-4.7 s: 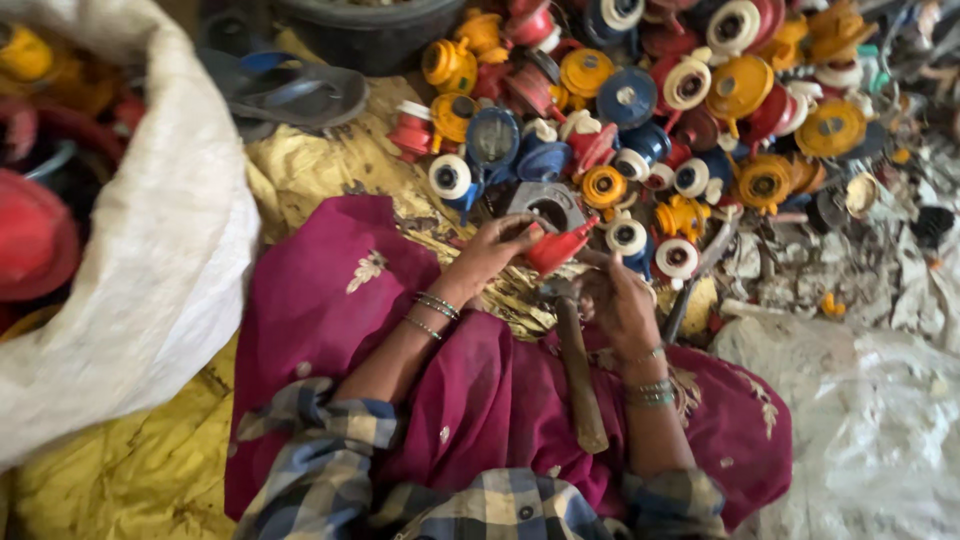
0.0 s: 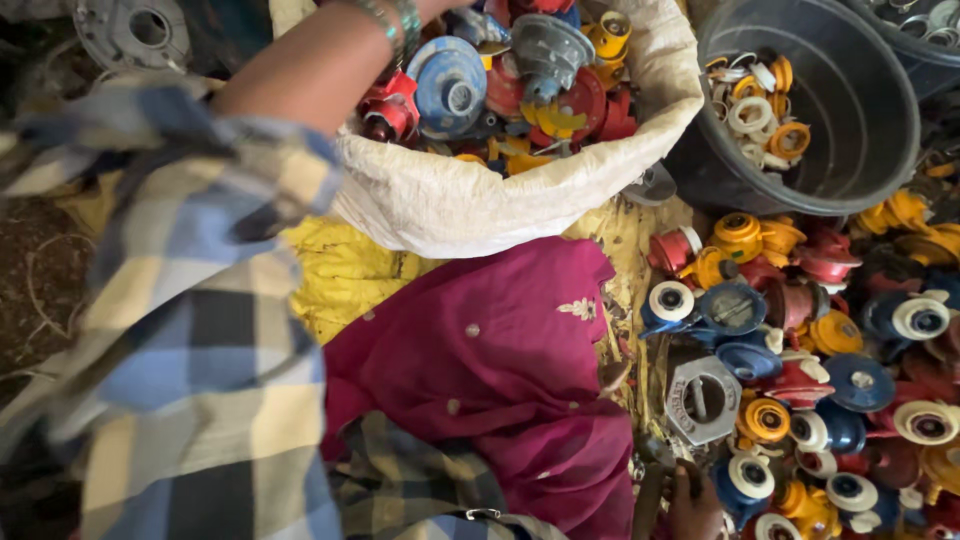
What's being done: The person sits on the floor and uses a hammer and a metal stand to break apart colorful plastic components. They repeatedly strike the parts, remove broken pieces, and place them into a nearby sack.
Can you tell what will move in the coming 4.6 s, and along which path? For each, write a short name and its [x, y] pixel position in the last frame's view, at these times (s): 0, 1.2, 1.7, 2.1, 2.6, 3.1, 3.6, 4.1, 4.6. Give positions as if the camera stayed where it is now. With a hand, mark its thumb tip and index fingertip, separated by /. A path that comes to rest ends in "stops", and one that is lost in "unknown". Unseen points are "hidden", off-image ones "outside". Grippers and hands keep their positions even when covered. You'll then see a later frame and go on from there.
white woven sack of parts: [495, 135] [495, 135] [495, 135] [495, 135] [476, 121] [453, 130] [461, 125] [466, 130] [453, 164]
right hand: [678, 458]/[677, 449] [676, 461]/[677, 454] [677, 465]/[679, 457] [673, 467]/[677, 461] [680, 464]/[682, 459] [671, 498]/[673, 491] [667, 492]/[671, 487] [666, 487]/[671, 482] [663, 499]/[668, 498]

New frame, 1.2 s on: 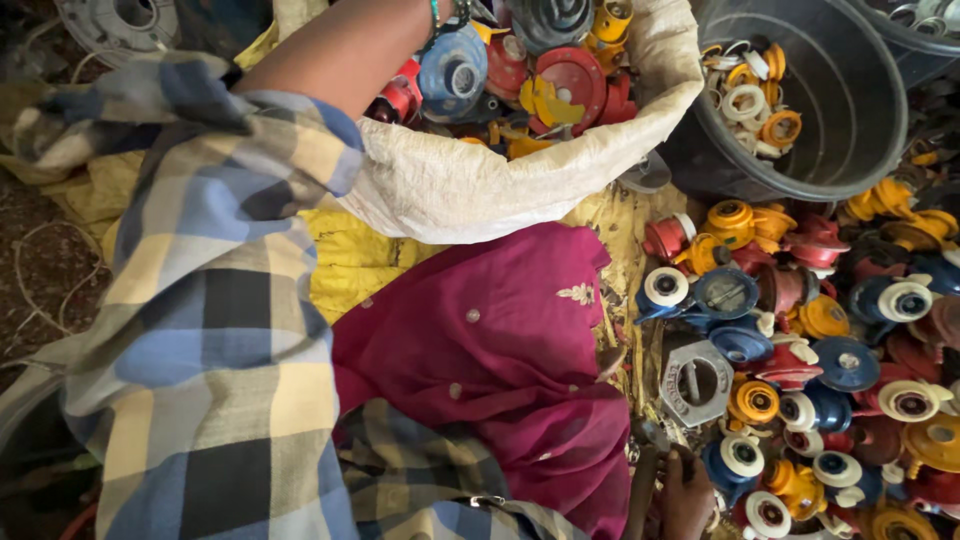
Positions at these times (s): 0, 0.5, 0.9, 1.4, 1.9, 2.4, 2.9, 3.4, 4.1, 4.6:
white woven sack of parts: [502, 127] [502, 127] [502, 127] [472, 111] [449, 120] [457, 115] [461, 120] [448, 156] stops
right hand: [673, 450]/[674, 443] [674, 454]/[676, 446] [671, 455]/[674, 449] [677, 453]/[679, 447] [669, 486]/[670, 479] [664, 480]/[669, 475] [663, 476]/[668, 470] [661, 487]/[665, 486] [663, 493]/[672, 484] [733, 469]/[739, 462]

